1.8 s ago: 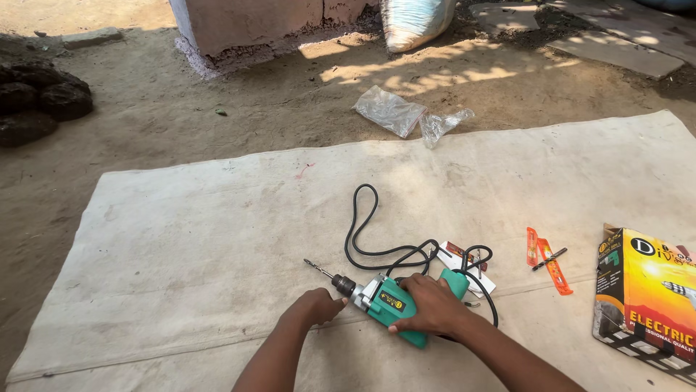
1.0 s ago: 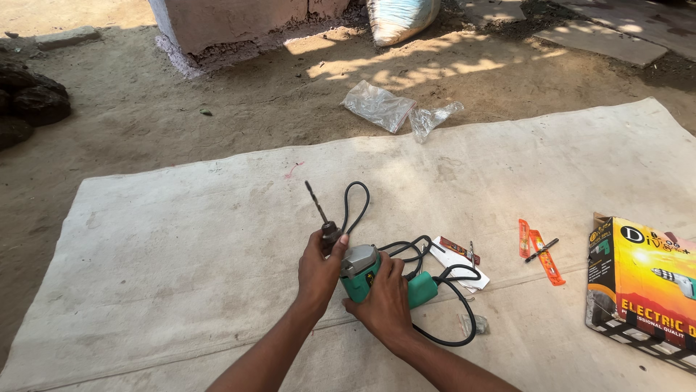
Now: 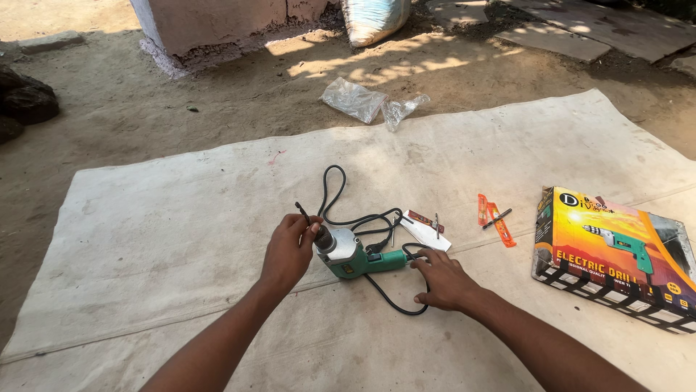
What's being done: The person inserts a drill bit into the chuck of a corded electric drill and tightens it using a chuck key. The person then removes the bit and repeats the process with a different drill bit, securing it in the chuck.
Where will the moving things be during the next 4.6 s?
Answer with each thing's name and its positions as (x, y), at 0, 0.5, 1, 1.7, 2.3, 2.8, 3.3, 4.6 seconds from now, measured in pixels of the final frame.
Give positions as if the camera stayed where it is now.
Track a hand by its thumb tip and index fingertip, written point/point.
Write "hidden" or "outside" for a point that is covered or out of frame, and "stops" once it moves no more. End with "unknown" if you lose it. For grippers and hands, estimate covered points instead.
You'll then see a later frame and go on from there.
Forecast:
green corded electric drill: (350, 256) (348, 260) (346, 257) (335, 232) (336, 236) (334, 246) (327, 248) (323, 247)
long dark twist drill bit: (303, 213) (299, 213) (298, 208) (301, 200) (304, 196) (305, 194) (306, 193) (309, 198)
black T-handle chuck key: (406, 219) (406, 219) (406, 219) (395, 206) (385, 193) (334, 224) (324, 221) (323, 224)
left hand: (317, 223)/(320, 224) (315, 230)/(311, 226) (313, 225)/(311, 222) (311, 213)/(314, 212) (314, 213)/(317, 206) (311, 218)/(316, 205) (312, 221)/(317, 207) (314, 220)/(319, 211)
right hand: (418, 303)/(414, 265) (442, 282)/(443, 269) (432, 252)/(431, 252) (397, 227)/(406, 220) (383, 192)/(385, 190) (333, 229)/(333, 230) (325, 227)/(328, 229) (317, 238)/(329, 234)

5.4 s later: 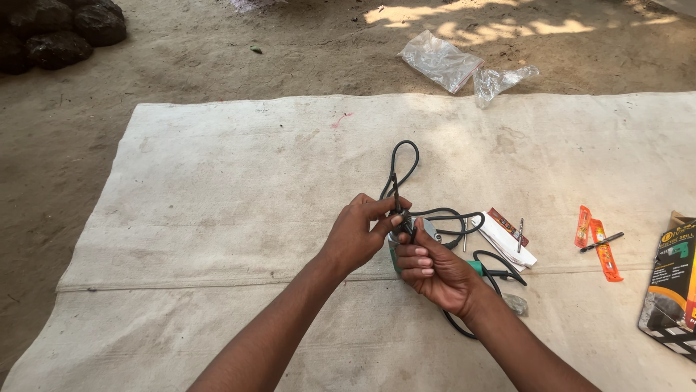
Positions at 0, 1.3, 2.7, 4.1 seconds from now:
long dark twist drill bit: (396, 192) (406, 175) (409, 168) (408, 173)
black T-handle chuck key: (411, 228) (421, 218) (429, 210) (425, 216)
left hand: (400, 219)/(407, 208) (408, 204)/(411, 195) (411, 198)/(412, 188) (407, 208)/(411, 194)
right hand: (418, 222)/(405, 237) (410, 232)/(421, 240) (419, 240)/(443, 190) (435, 215)/(420, 238)

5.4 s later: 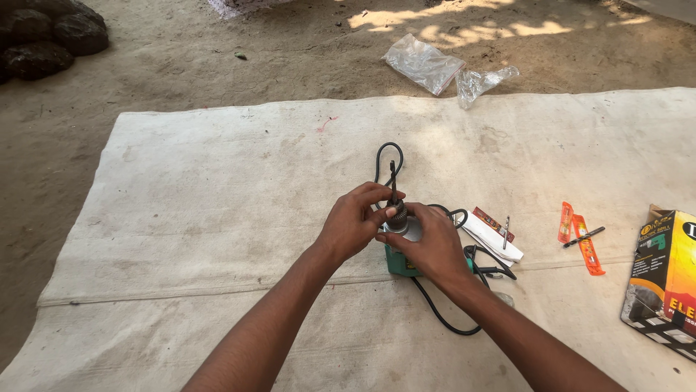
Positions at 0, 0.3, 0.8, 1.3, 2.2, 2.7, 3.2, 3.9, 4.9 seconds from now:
green corded electric drill: (405, 250) (405, 249) (406, 251) (409, 248) (416, 242) (416, 240) (411, 242) (411, 246) (407, 251)
black T-handle chuck key: hidden hidden hidden hidden hidden (479, 229) (432, 210) (424, 210) (408, 209)
right hand: (385, 239)/(402, 214) (384, 228)/(392, 208) (382, 228)/(390, 211) (387, 233)/(405, 199) (512, 246)/(514, 245) (470, 229)/(475, 227) (436, 214)/(431, 209) (417, 211)/(413, 207) (414, 223)/(410, 212)

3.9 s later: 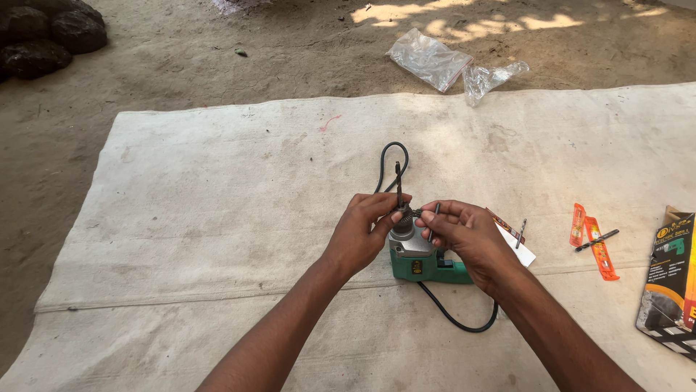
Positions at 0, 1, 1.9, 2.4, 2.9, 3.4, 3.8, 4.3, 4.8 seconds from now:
black T-handle chuck key: (431, 217) (414, 216) (419, 216) (413, 213) (419, 218) (412, 216) (416, 217) (409, 213) (444, 213)
right hand: (423, 218)/(418, 213) (420, 231)/(416, 219) (435, 226)/(430, 199) (423, 229)/(419, 208) (423, 210)/(424, 216) (427, 252)/(414, 228) (422, 213)/(413, 231) (414, 219)/(432, 216) (411, 239)/(413, 221)

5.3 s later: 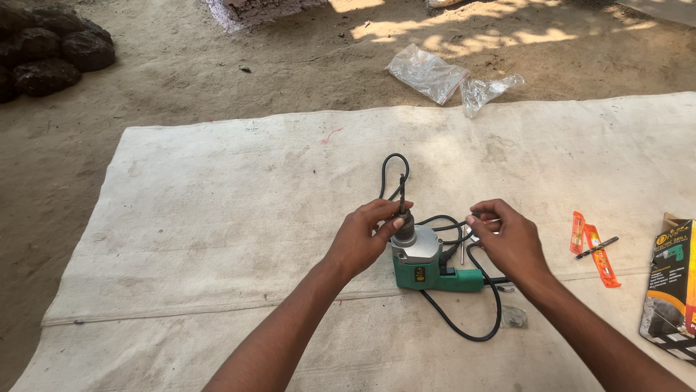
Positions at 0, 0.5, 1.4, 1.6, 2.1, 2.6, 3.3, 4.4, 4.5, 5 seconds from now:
green corded electric drill: (420, 260) (423, 264) (424, 261) (423, 260) (409, 253) stops
long dark twist drill bit: (402, 194) (406, 203) (501, 224) stops
left hand: (402, 221)/(411, 208) (404, 229)/(414, 214) (409, 240)/(413, 213) (409, 242)/(415, 214) (419, 241)/(386, 195) (385, 212)/(344, 172) (340, 190)/(327, 188) (339, 206)/(384, 210) (326, 204)/(376, 228) (365, 207)/(382, 200)
right hand: (471, 223)/(475, 216) (444, 206)/(452, 196) (505, 232)/(526, 217) (441, 278)/(443, 222) (395, 278)/(405, 224) stops

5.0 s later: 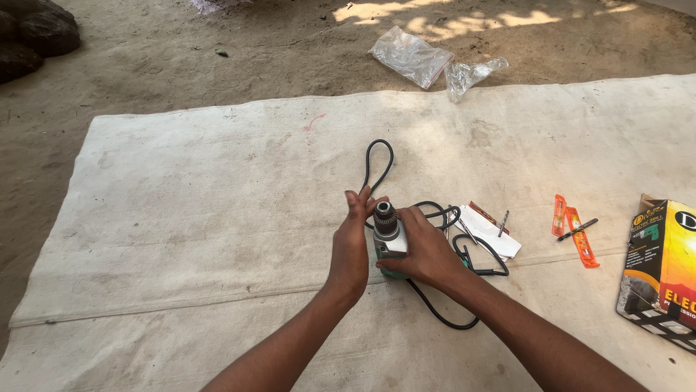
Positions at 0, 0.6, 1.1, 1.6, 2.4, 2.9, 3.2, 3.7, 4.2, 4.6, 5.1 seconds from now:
green corded electric drill: (393, 244) (397, 260) (412, 284) (414, 285) (409, 268) (403, 246) (403, 238) (402, 237) (402, 239) (403, 239) (397, 241)
left hand: (348, 202)/(366, 194) (347, 202)/(366, 190) (398, 274)/(416, 246) (416, 306)/(416, 257) (424, 279)/(397, 245) (430, 241)/(396, 202) (421, 240)/(400, 207) (431, 227)/(382, 189) (382, 209)/(359, 194) (417, 215)/(392, 198) (356, 197)/(326, 168)
right hand: (379, 274)/(395, 218) (381, 289)/(393, 236) (398, 304)/(404, 252) (399, 299)/(406, 253) (395, 288)/(405, 239) (389, 270)/(403, 217) (389, 263)/(401, 213) (392, 261)/(400, 215) (388, 262)/(403, 213) (388, 259)/(399, 213) (383, 265)/(402, 211)

